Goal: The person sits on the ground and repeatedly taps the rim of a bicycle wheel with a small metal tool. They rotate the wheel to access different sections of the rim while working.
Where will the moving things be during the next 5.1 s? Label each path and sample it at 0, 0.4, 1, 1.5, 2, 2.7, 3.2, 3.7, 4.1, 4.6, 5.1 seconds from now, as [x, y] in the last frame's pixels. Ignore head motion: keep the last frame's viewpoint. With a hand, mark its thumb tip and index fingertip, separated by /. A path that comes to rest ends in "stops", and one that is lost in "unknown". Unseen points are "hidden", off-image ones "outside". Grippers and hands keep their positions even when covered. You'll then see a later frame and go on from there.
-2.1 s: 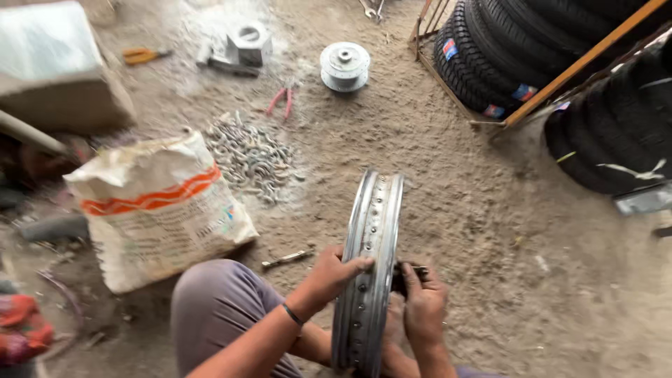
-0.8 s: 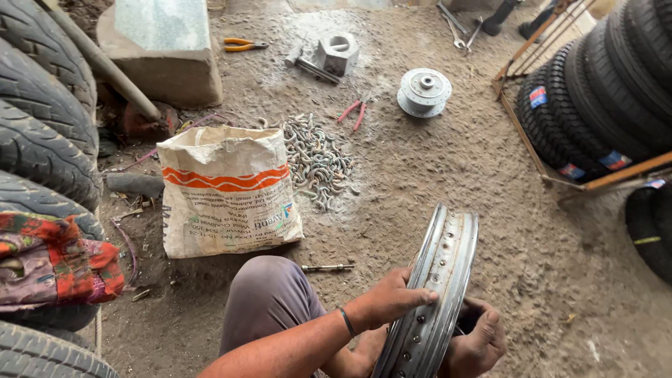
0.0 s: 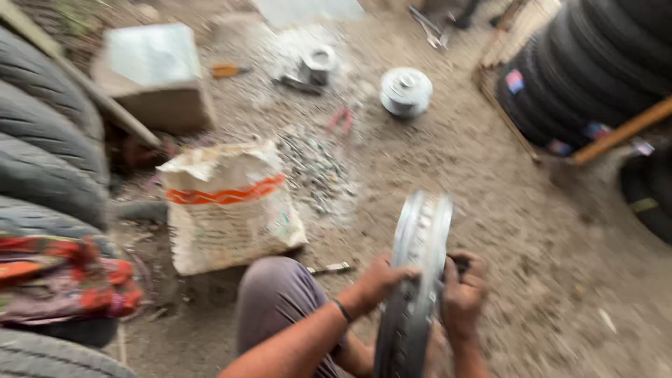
silver spoked wheel: [414, 289] [414, 274] [413, 275] [412, 285] [418, 273] [417, 280] [419, 280] [423, 276] [417, 275] [421, 272] [421, 271]
small metal tool: [459, 264] [458, 260] [457, 256] [456, 252] [455, 284] [465, 259] [454, 290] [468, 265] hidden hidden hidden
right hand: [445, 257]/[445, 254] [431, 301]/[433, 294] [474, 203]/[467, 217] [447, 255]/[444, 255] [494, 279]/[463, 280] [457, 253]/[455, 257] [485, 266]/[466, 273] [460, 269]/[456, 268] [444, 293]/[446, 299] [445, 298]/[444, 285] [461, 247]/[453, 253]

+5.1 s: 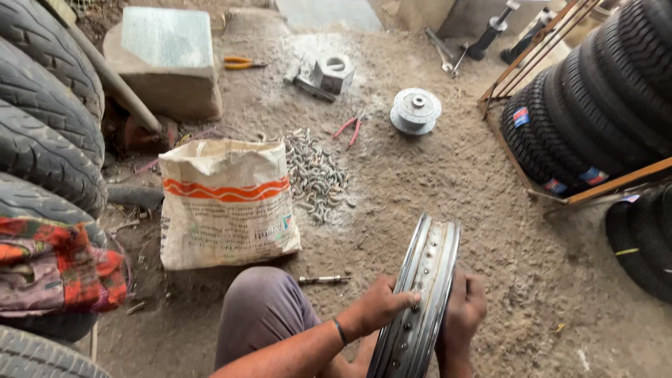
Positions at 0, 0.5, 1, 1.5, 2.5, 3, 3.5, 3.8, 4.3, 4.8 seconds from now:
silver spoked wheel: [418, 299] [413, 297] [418, 298] [412, 298] [419, 316] [433, 332] [442, 335] [442, 339] [462, 328] [452, 320]
small metal tool: hidden hidden hidden [461, 296] [470, 323] [472, 360] [501, 349] [519, 342] [550, 330] [505, 318]
left hand: [415, 296]/[419, 295] [414, 289]/[419, 290] [420, 291]/[424, 295] [414, 288]/[417, 298] [423, 299]/[433, 289] [448, 307]/[449, 311] [470, 287]/[463, 303] [464, 308]/[476, 307] [474, 317]/[476, 312] [480, 321]/[485, 316]
right hand: [459, 279]/[451, 284] [436, 324]/[438, 319] [468, 245]/[456, 246] [455, 285]/[453, 288] [461, 313]/[453, 311] [494, 354]/[470, 354] outside/[441, 377] outside [534, 326]/[534, 334] [492, 318]/[496, 306]

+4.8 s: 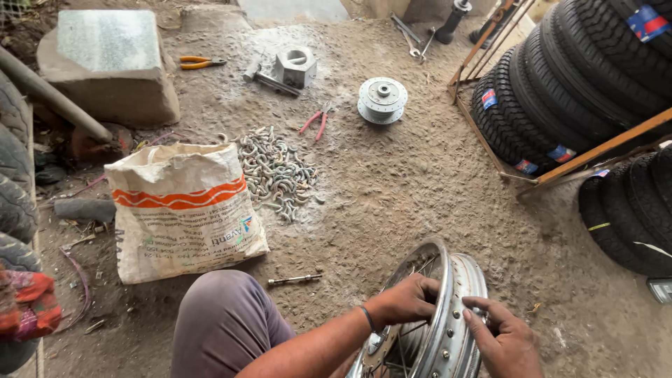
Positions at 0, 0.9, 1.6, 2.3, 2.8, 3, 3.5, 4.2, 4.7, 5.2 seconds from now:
silver spoked wheel: [425, 318] [425, 316] [425, 333] [418, 331] [425, 323] [423, 319] [425, 315] [428, 318] [432, 329] [443, 350]
small metal tool: [479, 313] [493, 324] [484, 323] [480, 323] [481, 321] [479, 323] [486, 323] [486, 327] [497, 317] [530, 360]
left hand: [453, 318]/[458, 312] [456, 321]/[463, 312] [451, 324]/[456, 316] [450, 320]/[453, 312] [450, 314]/[451, 306] [450, 318]/[451, 310] [451, 323]/[455, 314] [455, 320]/[457, 311] [450, 300]/[448, 291] [473, 322]/[476, 317]
right hand: [465, 314]/[470, 301] [470, 322]/[474, 313] [462, 324]/[468, 314] [457, 321]/[463, 313] [456, 317]/[466, 313] [459, 321]/[463, 316] [462, 324]/[465, 315] [463, 325]/[468, 314] [479, 318]/[486, 303] [510, 354]/[516, 340]

